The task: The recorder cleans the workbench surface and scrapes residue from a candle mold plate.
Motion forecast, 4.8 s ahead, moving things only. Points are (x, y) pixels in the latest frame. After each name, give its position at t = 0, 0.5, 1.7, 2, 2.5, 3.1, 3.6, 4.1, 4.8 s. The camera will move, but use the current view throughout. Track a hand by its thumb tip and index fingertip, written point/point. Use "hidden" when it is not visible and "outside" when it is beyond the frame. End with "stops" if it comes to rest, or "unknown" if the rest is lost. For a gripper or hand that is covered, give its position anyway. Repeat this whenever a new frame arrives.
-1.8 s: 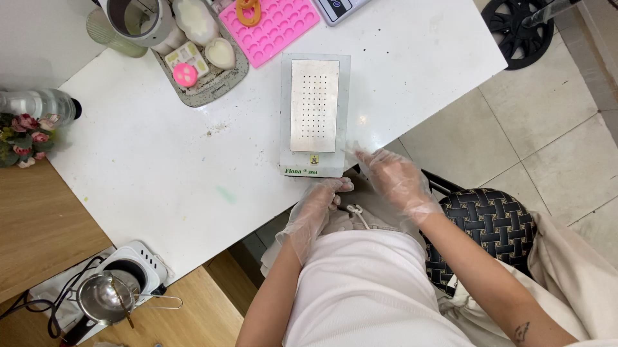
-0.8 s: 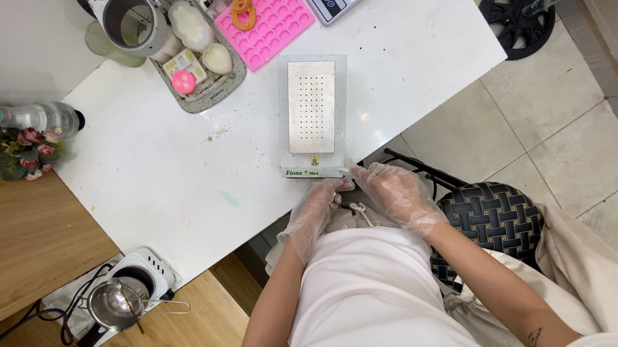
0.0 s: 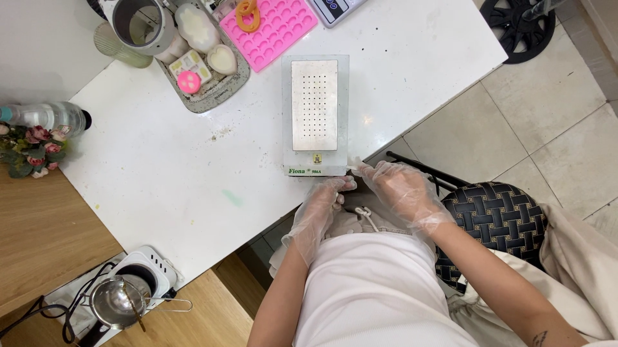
yellow-handled scraper: (355, 169) (356, 165) (353, 151) (364, 126) (341, 144) (336, 145) (337, 137) stops
left hand: (343, 180)/(349, 180) (343, 178)/(352, 177) (337, 185)/(345, 182) (335, 189)/(342, 183) (322, 145)/(269, 138) (329, 143)/(283, 128) (327, 142)/(279, 128) (327, 145)/(278, 130) (321, 142)/(276, 120)
right hand: (373, 177)/(366, 169) (372, 172)/(363, 162) (367, 155)/(357, 147) (370, 134)/(365, 126) (343, 156)/(338, 157) (341, 155)/(336, 155) (341, 147)/(335, 144) (343, 150)/(339, 139) (337, 143)/(336, 137)

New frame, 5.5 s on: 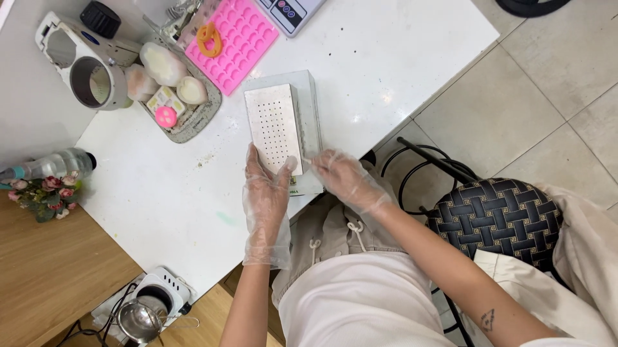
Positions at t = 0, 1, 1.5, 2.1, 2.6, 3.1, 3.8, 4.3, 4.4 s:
grey machine with perforated metal plate: (281, 132) (289, 135) (293, 131) (284, 127) (268, 126) (279, 137) (286, 140) (291, 146) (292, 146)
yellow-handled scraper: (310, 161) (299, 94) (290, 108) (312, 134) (311, 166) (314, 172) (314, 102) (323, 122) (325, 99)
left hand: (293, 163)/(249, 147) (297, 163)/(256, 147) (303, 156)/(260, 140) (295, 153)/(254, 136) (277, 155)/(236, 138) (270, 167)/(241, 151) (290, 175)/(248, 156) (315, 173)/(251, 171) (313, 174)/(254, 168)
right hand: (313, 167)/(311, 161) (312, 97)/(306, 93) (302, 113)/(300, 105) (317, 140)/(314, 126) (330, 177)/(326, 164) (316, 174)/(329, 173) (318, 107)/(331, 110) (327, 116)/(346, 125) (330, 111)/(341, 112)

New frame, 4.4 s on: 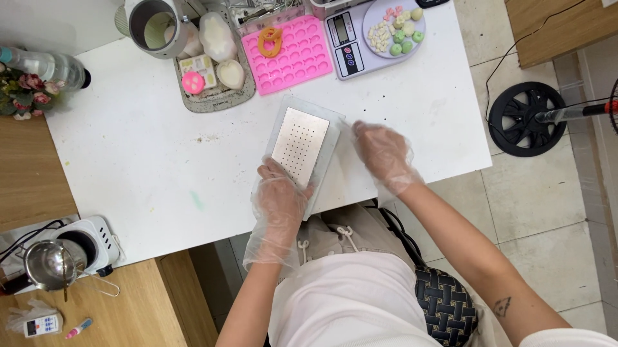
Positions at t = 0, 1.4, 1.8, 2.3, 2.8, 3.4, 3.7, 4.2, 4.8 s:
grey machine with perforated metal plate: (300, 153) (239, 172) (241, 158) (293, 114) (291, 115) (275, 122) (273, 124) (272, 128) (266, 130)
yellow-handled scraper: (351, 126) (325, 142) (363, 124) (348, 116) (333, 115) (349, 126) (349, 127) (333, 123) (319, 114)
left hand: (314, 186)/(263, 160) (321, 184)/(274, 162) (317, 192)/(272, 164) (323, 199)/(278, 171) (324, 201)/(281, 178) (328, 197)/(284, 176) stops
right hand: (352, 138)/(359, 143) (326, 152)/(334, 144) (370, 128)/(372, 122) (364, 111)/(353, 108) (359, 99)/(332, 97) (373, 110)/(347, 114) (374, 110)/(346, 112) (356, 108)/(335, 108) (340, 90)/(314, 95)

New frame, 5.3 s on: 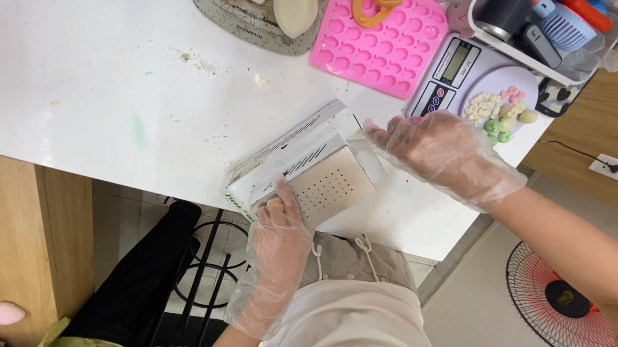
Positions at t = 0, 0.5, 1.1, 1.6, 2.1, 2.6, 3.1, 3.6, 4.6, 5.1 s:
grey machine with perforated metal plate: (309, 173) (299, 173) (288, 193) (275, 249) hidden hidden hidden hidden hidden hidden
yellow-handled scraper: (363, 134) (360, 133) (348, 112) (356, 169) (354, 231) (283, 238) (249, 227) (253, 225) (236, 213) (242, 211)
crumpled white tissue: hidden hidden hidden hidden hidden (244, 198) (243, 178) (255, 170) (241, 168) (240, 164)
left hand: (290, 218)/(276, 182) (286, 217)/(277, 178) (293, 216)/(285, 180) (323, 255)/(289, 183) (272, 213)/(275, 192) (239, 177)/(262, 133) (213, 159)/(252, 119) (226, 151)/(274, 154) (231, 147)/(268, 148) (216, 141)/(270, 141)
right hand: (411, 123)/(379, 107) (399, 129)/(373, 111) (381, 111)/(355, 92) (359, 183)/(349, 155) (368, 254)/(336, 236) (284, 282)/(272, 240) (247, 257)/(242, 245) (251, 249)/(258, 249) (236, 236)/(236, 251) (230, 248)/(251, 229)

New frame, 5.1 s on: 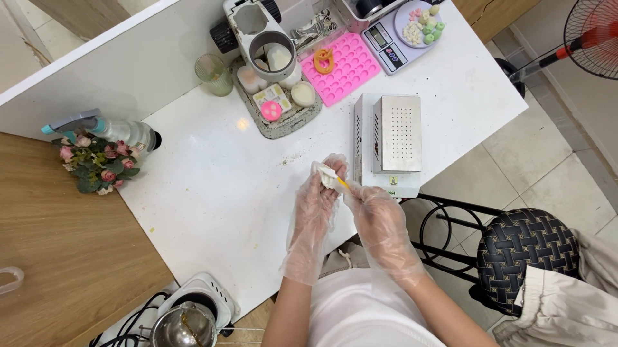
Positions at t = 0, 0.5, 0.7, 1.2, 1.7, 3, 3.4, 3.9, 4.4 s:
grey machine with perforated metal plate: (391, 143) (391, 143) (391, 143) (391, 143) (391, 143) (385, 150) (405, 133) (417, 118) (434, 118)
yellow-handled scraper: (342, 182) (342, 184) (345, 185) (351, 191) (356, 189) (416, 211) (458, 173) (450, 117) (435, 171)
crumpled white tissue: (327, 176) (329, 175) (333, 173) (336, 171) (327, 167) (330, 114) (321, 128) (336, 146) (324, 150)
left hand: (313, 170)/(332, 161) (323, 173)/(334, 158) (325, 170)/(337, 156) (328, 167)/(340, 156) (319, 162)/(332, 152) (345, 115)/(338, 111) (339, 125)/(332, 126) (349, 138)/(342, 141) (341, 143)/(336, 141)
right hand: (349, 199)/(351, 187) (351, 208)/(353, 199) (356, 211)/(354, 196) (365, 220)/(361, 196) (370, 210)/(370, 200) (414, 199)/(393, 199) (442, 162)/(431, 174) (446, 120)/(440, 138) (438, 177)/(430, 186)

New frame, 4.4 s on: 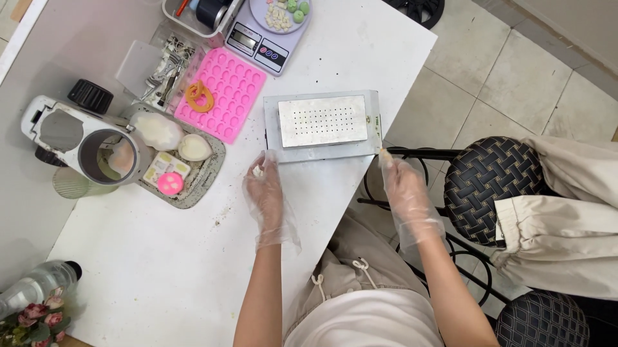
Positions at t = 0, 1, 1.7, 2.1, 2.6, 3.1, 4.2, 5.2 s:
yellow-handled scraper: (382, 150) (333, 158) (343, 152) (333, 152) (312, 139) (297, 153) (298, 150) (311, 90)
crumpled white tissue: (258, 172) (268, 194) (262, 196) (263, 196) (260, 195) (263, 195) (266, 196) hidden
left hand: (272, 157)/(269, 155) (278, 179)/(276, 184) (272, 180)/(270, 186) (272, 179)/(272, 185) (267, 179)/(272, 184) (268, 179)/(271, 184) (268, 179)/(279, 180) (274, 103)/(285, 105)
right hand: (385, 158)/(385, 166) (344, 170)/(343, 158) (345, 164)/(343, 145) (340, 167)/(336, 147) (324, 157)/(316, 134) (312, 161)/(306, 142) (305, 164)/(300, 149) (315, 84)/(316, 79)

